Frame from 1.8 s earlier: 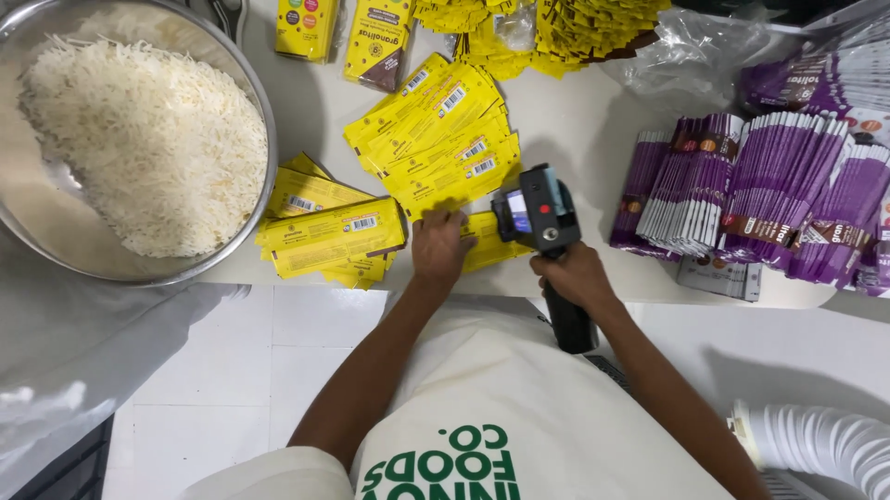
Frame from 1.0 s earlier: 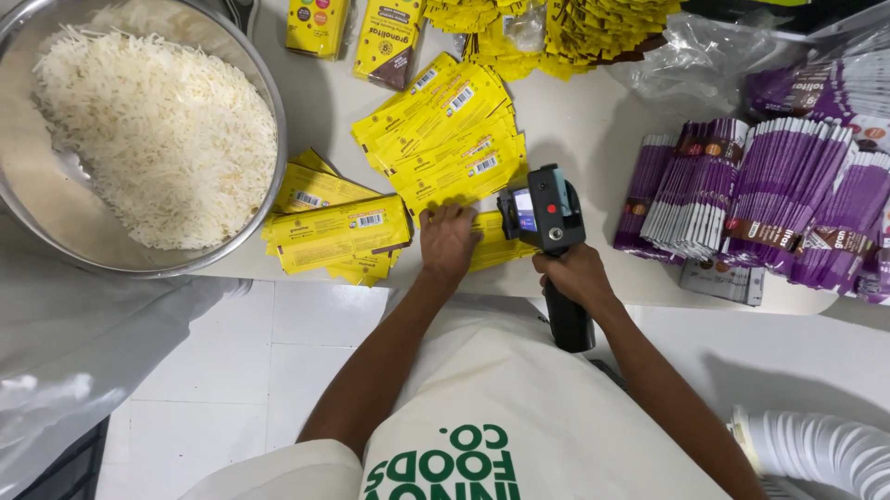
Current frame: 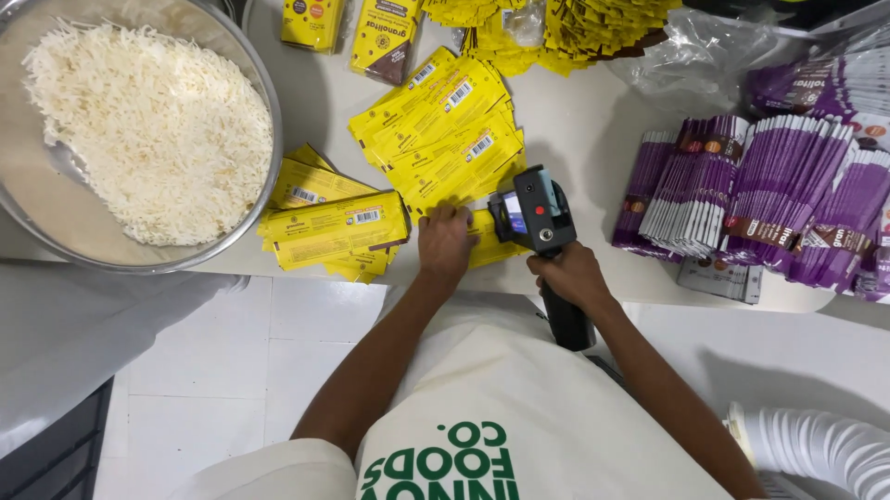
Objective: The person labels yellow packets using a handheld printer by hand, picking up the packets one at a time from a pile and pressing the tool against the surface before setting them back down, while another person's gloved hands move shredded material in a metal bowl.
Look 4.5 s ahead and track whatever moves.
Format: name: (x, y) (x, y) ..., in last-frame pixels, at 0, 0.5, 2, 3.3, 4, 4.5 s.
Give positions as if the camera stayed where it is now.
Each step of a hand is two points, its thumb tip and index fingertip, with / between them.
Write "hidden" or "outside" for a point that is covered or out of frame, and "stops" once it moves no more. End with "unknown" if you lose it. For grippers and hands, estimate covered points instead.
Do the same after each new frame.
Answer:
black handheld printer: (542, 229) (569, 221) (548, 223) (555, 223) (555, 225) (610, 210)
left hand: (476, 238)/(470, 224) (475, 224)/(471, 203) (481, 234)/(477, 215) (481, 236)/(475, 223) stops
right hand: (526, 266)/(539, 267) (538, 257)/(552, 266) (528, 263)/(538, 265) (536, 262)/(545, 261) (536, 265)/(547, 265) (581, 246)/(589, 257)

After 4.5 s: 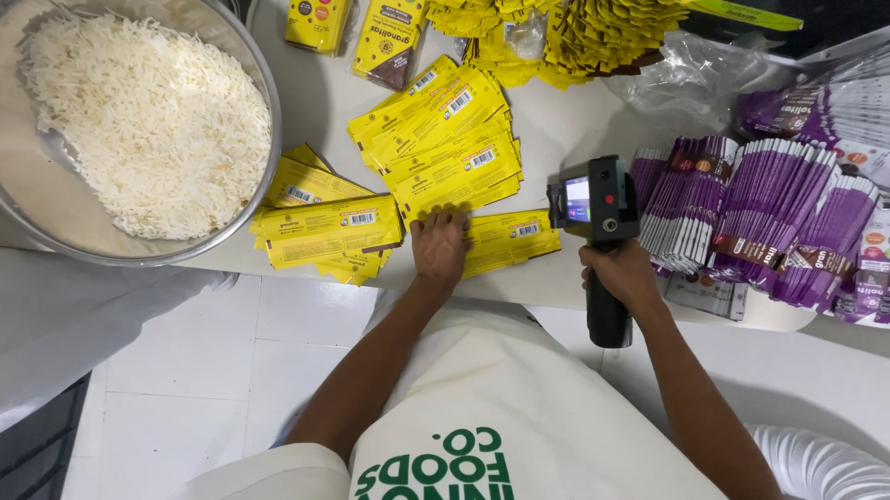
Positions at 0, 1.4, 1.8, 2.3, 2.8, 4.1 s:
black handheld printer: (602, 222) (601, 223) (580, 229) (589, 227) (550, 232) (541, 234)
yellow packet: hidden (497, 237) (448, 170) (448, 167) (448, 167) hidden
yellow packet: hidden hidden (497, 240) (496, 230) (455, 194) hidden
left hand: (469, 243)/(466, 230) (468, 242)/(468, 235) (448, 215)/(443, 203) (463, 232)/(460, 227) (472, 243)/(467, 231) (474, 239)/(469, 229)
right hand: (573, 256)/(580, 268) (566, 256)/(579, 266) (556, 267)/(564, 276) (557, 262)/(567, 275) (530, 267)/(541, 271) (520, 271)/(532, 271)

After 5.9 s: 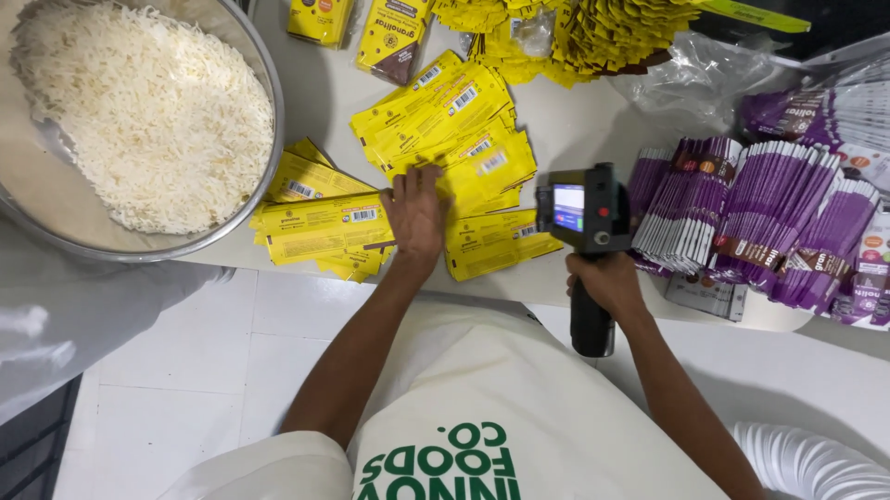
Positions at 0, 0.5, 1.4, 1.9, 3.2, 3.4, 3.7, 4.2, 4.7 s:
black handheld printer: (591, 229) (566, 229) (600, 233) (613, 245) (620, 245) (618, 250) (590, 251) (598, 241) (555, 244)
yellow packet: hidden hidden (501, 231) (501, 231) (512, 242) (510, 243) (462, 161) stops
yellow packet: hidden hidden hidden hidden hidden hidden (508, 250) (509, 235) (467, 180)
left hand: (446, 198)/(440, 184) (477, 241)/(474, 234) (466, 147)/(465, 102) (496, 270)/(505, 214) (482, 247)/(480, 232) (481, 243)/(478, 238) (471, 224)/(466, 214) (479, 242)/(473, 227) (482, 247)/(481, 231)
right hand: (556, 265)/(567, 274) (549, 268)/(557, 277) (566, 260)/(568, 282) (570, 270)/(591, 278) (584, 280)/(586, 292) (580, 284)/(587, 293) (562, 284)/(570, 292) (573, 275)/(578, 281) (538, 279)/(547, 281)

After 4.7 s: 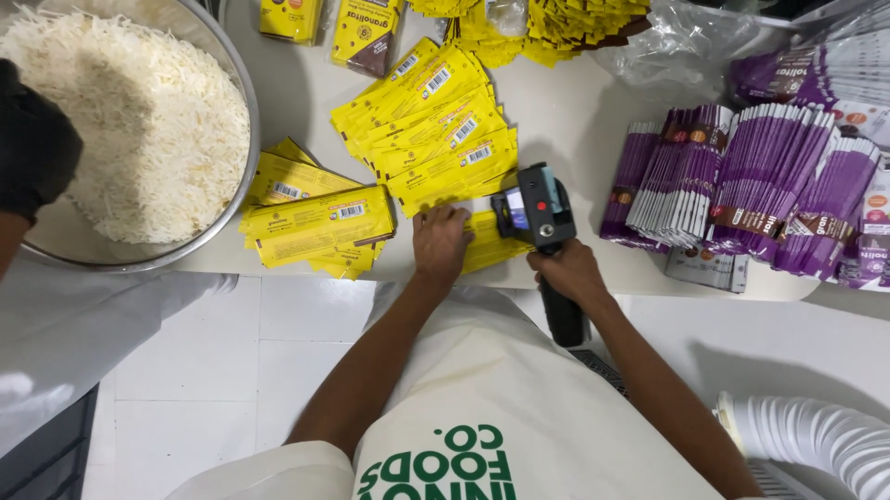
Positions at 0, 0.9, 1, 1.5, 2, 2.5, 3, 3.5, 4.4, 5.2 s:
black handheld printer: (542, 226) (552, 228) (584, 219) (546, 225) (603, 223) (543, 231) (548, 229) (586, 224) (542, 233) (538, 232)
yellow packet: hidden (492, 236) (497, 230) (452, 176) hidden hidden hidden hidden hidden hidden
yellow packet: hidden hidden hidden (492, 237) (479, 195) (450, 171) hidden hidden hidden hidden
yellow packet: hidden hidden hidden hidden hidden hidden (487, 238) (462, 180) (451, 172) hidden
left hand: (471, 235)/(469, 219) (471, 244)/(465, 232) (467, 236)/(462, 225) (470, 235)/(467, 220) (449, 207)/(443, 205) (468, 243)/(462, 234) (471, 236)/(465, 221) (436, 200)/(428, 186) (468, 238)/(464, 229) (470, 242)/(463, 227)
right hand: (527, 263)/(537, 265) (537, 264)/(548, 264) (554, 254)/(566, 263) (530, 263)/(538, 266) (570, 258)/(579, 265) (529, 269)/(539, 266) (531, 270)/(541, 273) (554, 261)/(565, 269) (530, 271)/(540, 280) (528, 269)/(538, 274)

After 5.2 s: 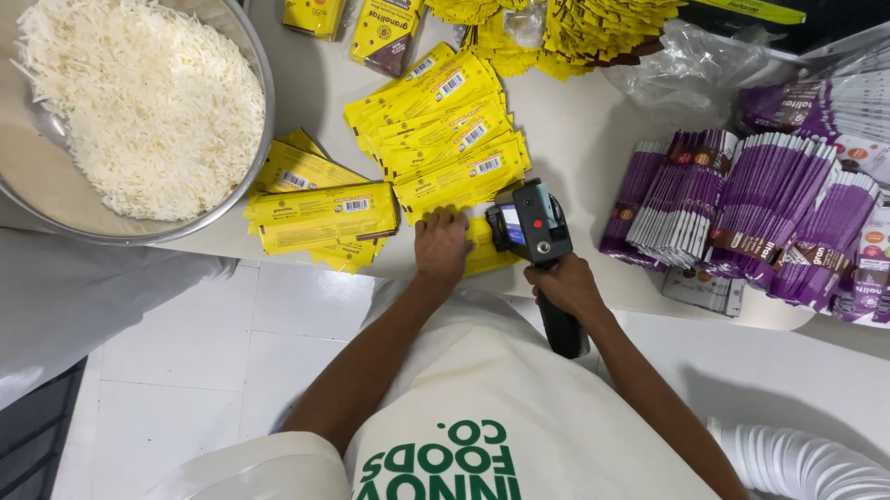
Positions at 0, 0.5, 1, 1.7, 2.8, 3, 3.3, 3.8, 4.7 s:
black handheld printer: (538, 239) (614, 231) (563, 236) (557, 235) (590, 236) (595, 243) (576, 246) (565, 240) (573, 240)
yellow packet: (489, 243) (499, 238) (465, 187) hidden hidden hidden hidden hidden hidden
left hand: (470, 244)/(464, 230) (469, 244)/(462, 230) (473, 230)/(466, 218) (471, 240)/(467, 236) (496, 229)/(496, 192) (493, 265)/(495, 220) (475, 252)/(478, 227) (474, 246)/(473, 231) (470, 245)/(468, 232)
right hand: (526, 274)/(535, 281) (575, 266)/(593, 259) (540, 271)/(550, 276) (534, 272)/(545, 278) (552, 265)/(571, 272) (553, 269)/(579, 276) (548, 276)/(559, 291) (536, 275)/(549, 280) (541, 274)/(550, 284)

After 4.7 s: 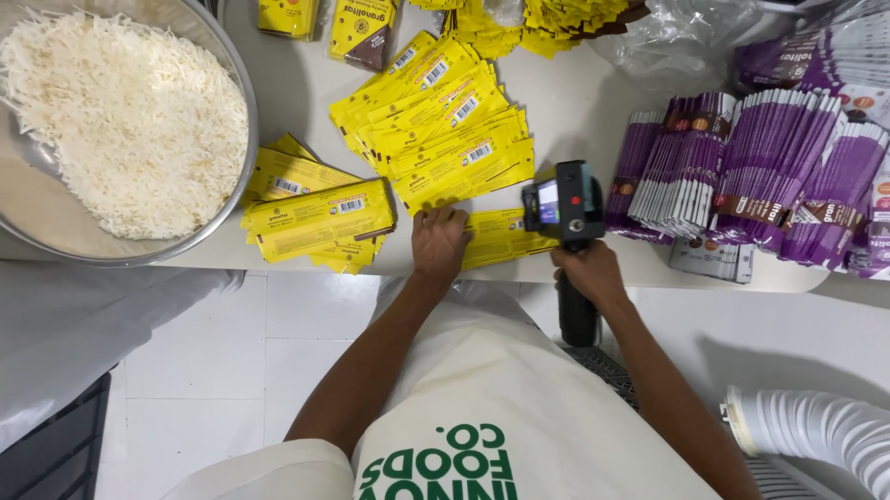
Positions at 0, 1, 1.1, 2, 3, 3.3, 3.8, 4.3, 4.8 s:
black handheld printer: (572, 221) (544, 230) (536, 232) (579, 222) (607, 221) (552, 224) (571, 225) (556, 226) (537, 224)
yellow packet: hidden hidden hidden (498, 231) (496, 212) (473, 186) (475, 179) (467, 165) hidden
left hand: (469, 235)/(465, 222) (473, 242)/(466, 228) (471, 242)/(466, 228) (473, 230)/(472, 222) (466, 204)/(458, 198) (470, 218)/(463, 187) (465, 185)/(460, 174) (479, 215)/(476, 199) (474, 234)/(469, 217)
right hand: (542, 258)/(552, 267) (526, 270)/(537, 275) (523, 271)/(532, 274) (550, 259)/(561, 270) (570, 259)/(576, 267) (530, 261)/(541, 268) (544, 260)/(555, 272) (533, 261)/(545, 273) (515, 263)/(526, 266)

